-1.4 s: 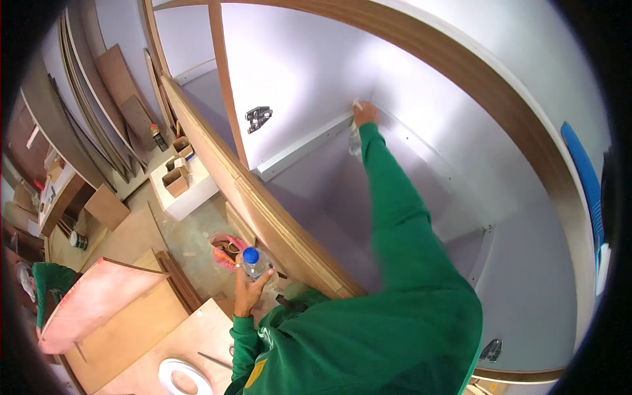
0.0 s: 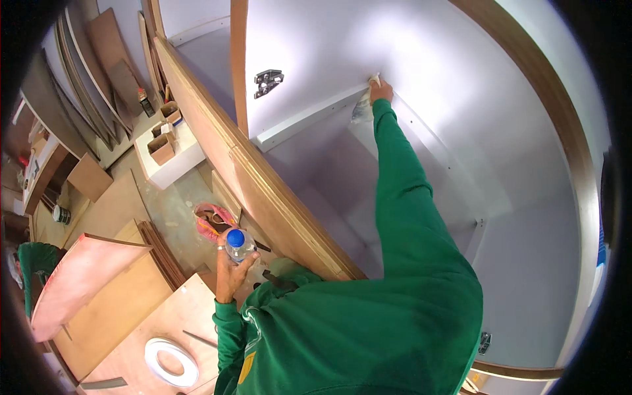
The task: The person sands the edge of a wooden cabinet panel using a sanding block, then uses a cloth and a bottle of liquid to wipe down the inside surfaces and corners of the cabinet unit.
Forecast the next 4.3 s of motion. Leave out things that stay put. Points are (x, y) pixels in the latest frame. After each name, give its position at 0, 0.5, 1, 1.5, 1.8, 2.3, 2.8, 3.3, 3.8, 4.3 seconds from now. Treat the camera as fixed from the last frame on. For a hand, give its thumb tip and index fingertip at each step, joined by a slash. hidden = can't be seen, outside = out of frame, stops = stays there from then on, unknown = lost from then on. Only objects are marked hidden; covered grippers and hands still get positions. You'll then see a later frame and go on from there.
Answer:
clear plastic bottle with blue cap: (241, 249) (247, 242) (238, 250) (234, 248) (236, 248) (236, 242) (234, 237) (220, 243) (226, 233) (213, 243)
stained white cloth: (363, 105) (312, 139) (356, 111) (380, 99) (384, 92) (378, 92) (368, 108) (379, 101) (378, 105) (385, 104)
left hand: (258, 254)/(237, 231) (262, 249)/(243, 224) (251, 254)/(231, 235) (247, 255)/(228, 238) (250, 252)/(231, 231) (249, 245)/(234, 228) (250, 243)/(234, 225) (233, 244)/(217, 230) (242, 238)/(224, 218) (222, 245)/(205, 233)
right hand: (372, 81)/(374, 83) (316, 112)/(315, 105) (359, 86)/(360, 88) (377, 77)/(383, 76) (397, 77)/(404, 77) (383, 85)/(384, 85) (374, 85)/(375, 90) (382, 78)/(387, 79) stops

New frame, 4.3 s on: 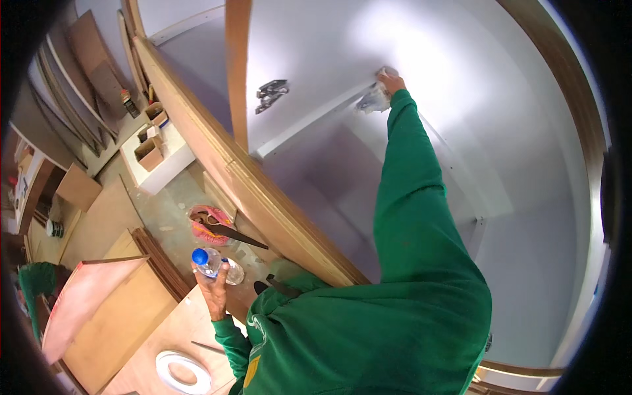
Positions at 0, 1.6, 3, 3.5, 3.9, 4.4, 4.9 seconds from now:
clear plastic bottle with blue cap: (215, 266) (215, 279) (174, 260) (157, 259) (144, 249) (149, 248) (191, 228)
stained white cloth: (374, 97) (284, 199) (243, 252) (240, 247) (241, 248) (238, 242) (256, 239)
left hand: (225, 267)/(205, 255) (231, 286)/(201, 258) (198, 259)/(167, 233) (186, 250)/(171, 214) (175, 240)/(172, 203) (181, 240)/(176, 197) (212, 236)/(187, 192)
right hand: (372, 73)/(372, 74) (263, 171)/(248, 159) (227, 222)/(213, 222) (228, 202)/(213, 216) (229, 201)/(213, 217) (231, 200)/(213, 206) (247, 194)/(229, 201)

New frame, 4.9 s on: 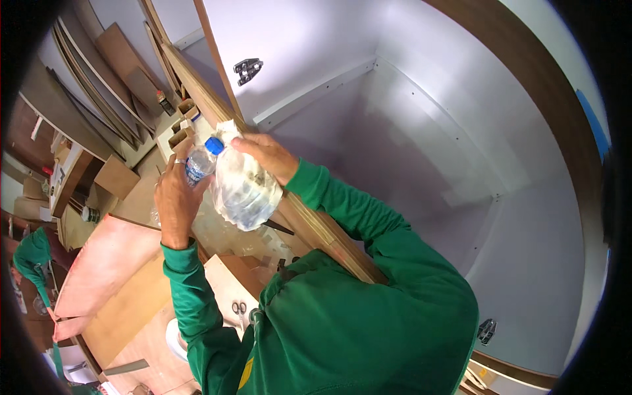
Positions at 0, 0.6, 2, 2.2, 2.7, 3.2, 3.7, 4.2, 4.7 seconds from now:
clear plastic bottle with blue cap: (193, 170) (205, 206) (217, 222) (216, 228) (220, 234) (209, 254) (225, 234) (235, 232) (227, 232)
stained white cloth: (243, 183) (403, 73) (398, 71) (380, 87) (393, 84) (401, 77) (361, 87) (369, 84) (362, 85)
left hand: (209, 180)/(191, 142) (221, 212)/(200, 187) (232, 227)/(214, 200) (231, 231)/(212, 206) (234, 240)/(215, 216) (221, 257)/(199, 238) (240, 241)/(218, 212) (250, 240)/(228, 208) (243, 238)/(220, 209)
right hand: (235, 143)/(224, 151) (400, 50)/(405, 51) (382, 56)/(389, 57) (378, 58)/(382, 58) (391, 58)/(393, 59) (385, 51)/(392, 57) (370, 58)/(372, 59) (374, 60)/(378, 58) (371, 61)/(373, 57)

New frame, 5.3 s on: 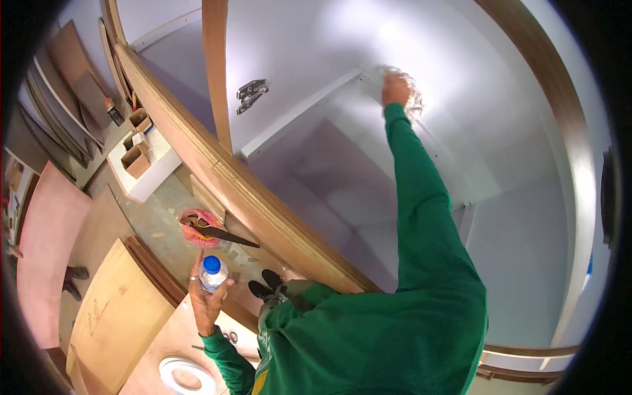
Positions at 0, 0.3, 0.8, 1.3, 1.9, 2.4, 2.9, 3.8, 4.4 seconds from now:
clear plastic bottle with blue cap: (213, 276) (226, 279) (211, 287) (217, 294) (209, 296) (232, 284) (227, 268) (231, 298) (235, 292)
stained white cloth: (412, 97) (406, 92) (405, 95) (404, 96) (403, 94) (432, 125) (406, 100) (414, 105) (378, 83)
left hand: (234, 283)/(201, 253) (246, 285)/(212, 258) (229, 292)/(196, 266) (235, 297)/(203, 276) (228, 298)/(197, 278) (251, 288)/(219, 263) (248, 276)/(215, 247) (249, 301)/(216, 280) (254, 297)/(218, 272)
right hand: (384, 77)/(388, 74) (376, 82)/(374, 78) (377, 83)/(373, 78) (375, 83)/(373, 79) (375, 85)/(372, 82) (404, 111)/(405, 108) (378, 88)/(379, 87) (383, 95)/(384, 94) (356, 66)/(356, 65)

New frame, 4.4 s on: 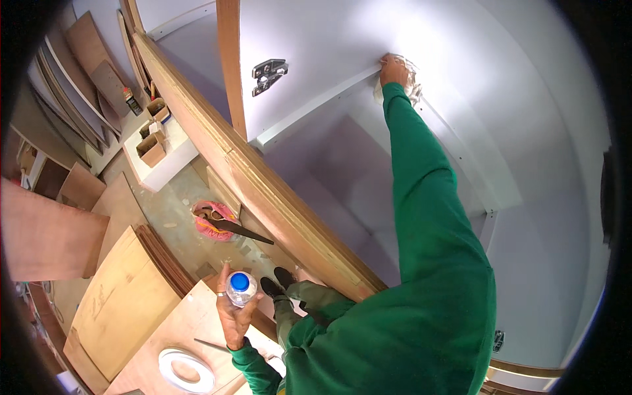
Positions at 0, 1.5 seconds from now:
clear plastic bottle with blue cap: (242, 289) (296, 251)
stained white cloth: (407, 80) (430, 194)
left hand: (262, 296)/(227, 267) (322, 295)/(298, 185)
right hand: (384, 62)/(385, 61) (444, 163)/(429, 159)

